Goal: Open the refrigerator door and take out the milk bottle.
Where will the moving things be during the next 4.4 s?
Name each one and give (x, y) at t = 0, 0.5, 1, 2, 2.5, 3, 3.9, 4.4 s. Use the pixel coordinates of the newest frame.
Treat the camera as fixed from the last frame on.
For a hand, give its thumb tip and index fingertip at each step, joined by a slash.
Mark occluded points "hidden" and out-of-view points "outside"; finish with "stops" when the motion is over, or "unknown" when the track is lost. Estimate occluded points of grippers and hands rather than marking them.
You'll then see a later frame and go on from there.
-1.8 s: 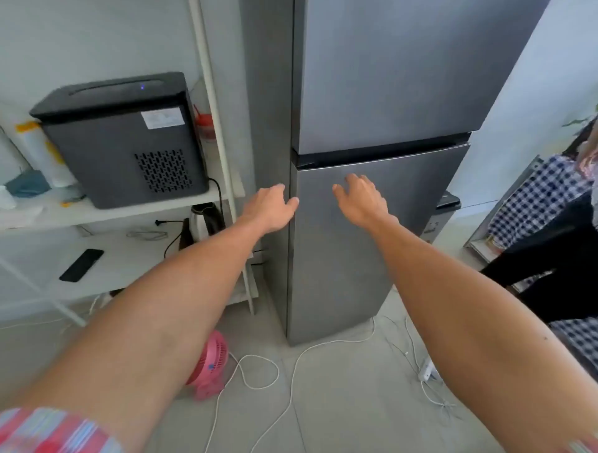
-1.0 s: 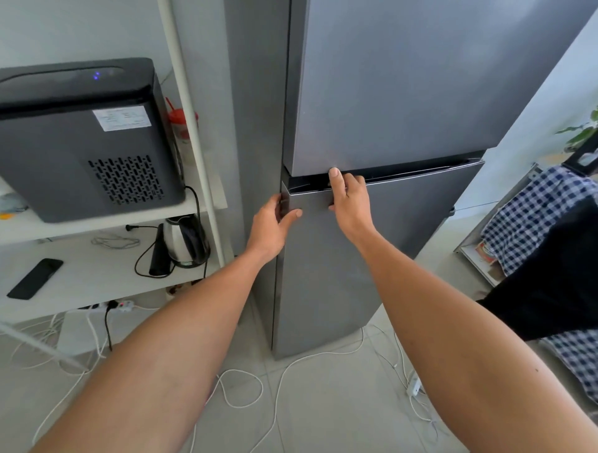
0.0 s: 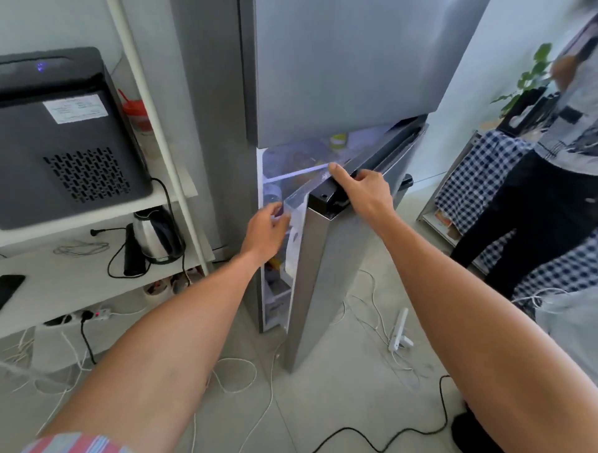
gray lower refrigerator door: (348, 248) (405, 272) (454, 264) (450, 249) (450, 247) (465, 263) (374, 278) (347, 242)
white plastic milk bottle: hidden (468, 311) (468, 311) (468, 311) (455, 308) (452, 303) (298, 258) (251, 234)
blue bottle cap: hidden (476, 274) (476, 274) (476, 274) (439, 278) (436, 255) (293, 197) (238, 174)
left hand: (287, 213)/(285, 209) (371, 245)/(361, 228) (459, 272)/(445, 257) (442, 261)/(442, 295) (432, 267)/(424, 288) (414, 240)/(401, 266) (273, 197)/(275, 223) (215, 182)/(225, 213)
right hand: (334, 165)/(354, 192) (431, 206)/(445, 196) (564, 230)/(556, 246) (582, 225)/(570, 235) (581, 224)/(568, 230) (581, 227)/(568, 242) (378, 234)/(383, 222) (311, 202)/(300, 176)

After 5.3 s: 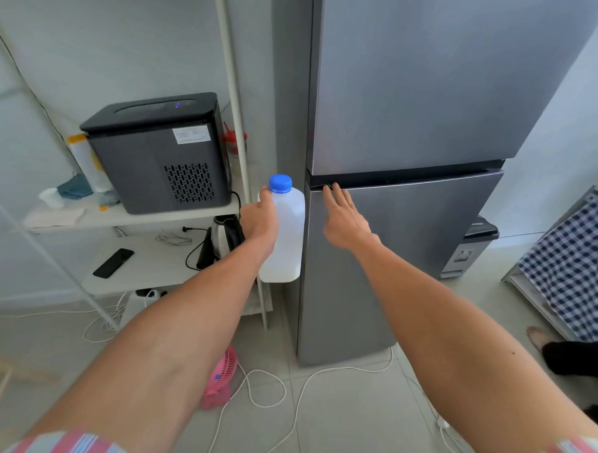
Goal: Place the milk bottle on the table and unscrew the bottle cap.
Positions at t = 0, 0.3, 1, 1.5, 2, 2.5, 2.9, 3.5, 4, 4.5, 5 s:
gray lower refrigerator door: (381, 263) (370, 271) (370, 271) (370, 271) (370, 271) hidden hidden hidden hidden hidden hidden
white plastic milk bottle: (282, 233) (293, 232) (409, 300) outside hidden hidden hidden hidden hidden hidden hidden
blue bottle cap: (280, 183) (292, 179) (432, 244) outside hidden hidden hidden hidden hidden hidden hidden
left hand: (268, 191)/(264, 214) (279, 186)/(271, 212) (412, 247)/(395, 273) outside unknown
right hand: (336, 221)/(329, 186) (328, 236)/(320, 252) (430, 320)/(403, 324) outside unknown

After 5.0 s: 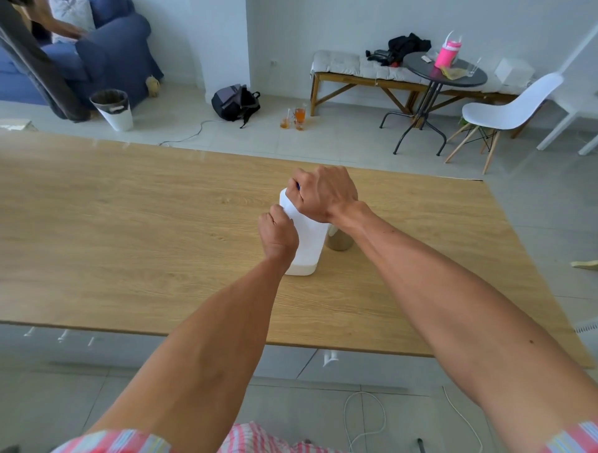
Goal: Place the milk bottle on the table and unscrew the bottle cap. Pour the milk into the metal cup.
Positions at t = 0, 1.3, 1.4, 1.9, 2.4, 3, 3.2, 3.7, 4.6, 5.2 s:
white plastic milk bottle: (304, 235) (307, 234) (307, 233) (307, 232) (307, 231) (307, 230) (307, 230) (307, 229) (301, 234) (283, 257)
blue bottle cap: hidden (300, 190) (304, 187) (305, 183) (352, 201) (331, 275) stops
metal cup with handle: (340, 235) (340, 235) (340, 235) (340, 235) (340, 235) (340, 235) (340, 235) (346, 225) (339, 236) (339, 243)
left hand: (278, 216)/(282, 225) (277, 213)/(286, 221) (275, 211)/(287, 218) (276, 214)/(286, 224) (277, 214)/(285, 223) (282, 214)/(289, 227) (282, 215)/(283, 225) (281, 213)/(286, 226) (291, 189)/(282, 209) (302, 204)/(291, 222)
right hand: (297, 179)/(310, 191) (304, 195)/(294, 183) (292, 189)/(300, 166) (289, 189)/(312, 181) (342, 204)/(355, 196) (322, 280)/(332, 270) (341, 253)/(343, 250) (374, 222)/(364, 220) (349, 244)/(342, 248) (350, 248)/(343, 254)

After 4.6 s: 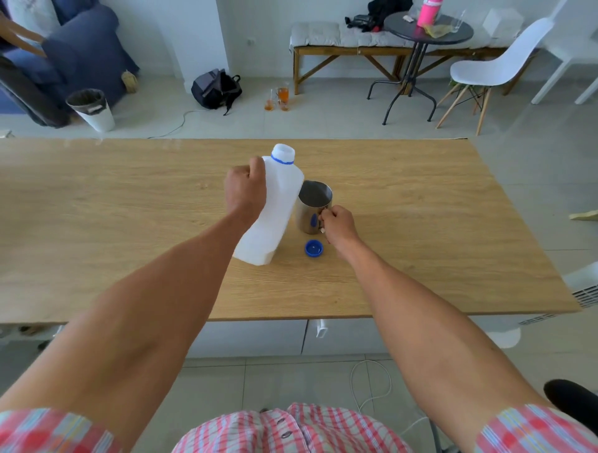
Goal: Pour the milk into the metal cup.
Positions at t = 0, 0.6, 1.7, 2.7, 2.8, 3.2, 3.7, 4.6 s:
white plastic milk bottle: (271, 207) (259, 233) (261, 232) (258, 226) stops
left hand: (256, 163)/(248, 183) (272, 178)/(263, 197) (278, 183)/(270, 201) (287, 180)/(275, 191) stops

